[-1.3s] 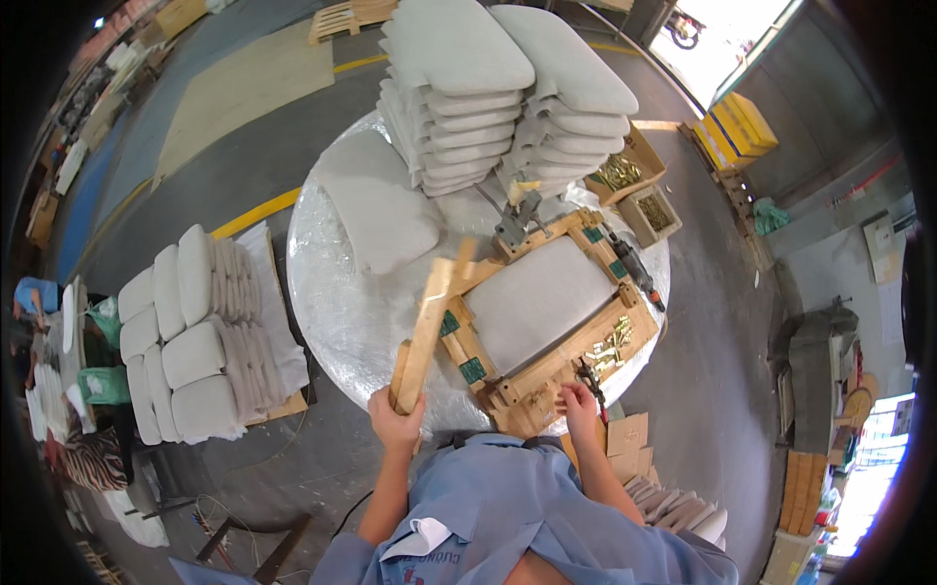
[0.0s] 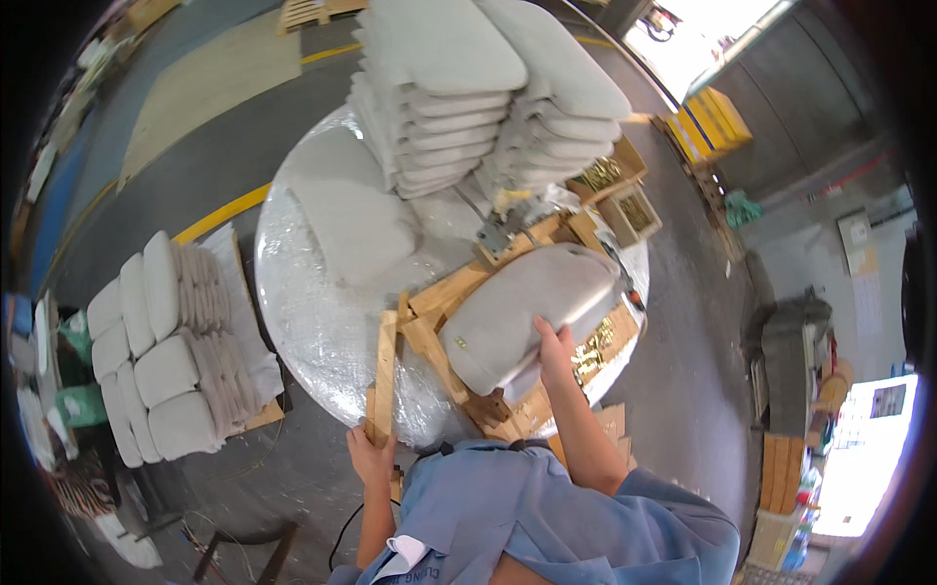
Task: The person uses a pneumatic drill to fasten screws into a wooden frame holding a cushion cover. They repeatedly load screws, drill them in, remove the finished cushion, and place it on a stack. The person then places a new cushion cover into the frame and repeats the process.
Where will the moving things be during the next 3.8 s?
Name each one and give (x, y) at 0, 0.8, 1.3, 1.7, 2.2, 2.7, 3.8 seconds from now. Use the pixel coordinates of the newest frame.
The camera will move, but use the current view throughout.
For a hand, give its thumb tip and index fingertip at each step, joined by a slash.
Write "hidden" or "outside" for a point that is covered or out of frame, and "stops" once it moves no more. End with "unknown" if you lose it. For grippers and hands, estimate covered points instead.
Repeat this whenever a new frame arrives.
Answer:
grey fabric-covered cushion: (527, 314) (608, 319) (364, 341) (337, 197) (343, 202) stops
left hand: (395, 437)/(369, 431) (407, 391)/(379, 373) (344, 319)/(370, 300) (289, 224)/(306, 215) (326, 353)/(297, 357) (329, 353)/(303, 355) (340, 507)/(320, 513)
right hand: (537, 318)/(543, 322) (582, 403)/(601, 364) (490, 350)/(509, 310) (424, 252)/(420, 255) (420, 221)/(441, 226) (427, 217)/(441, 223) (404, 551)/(417, 561)

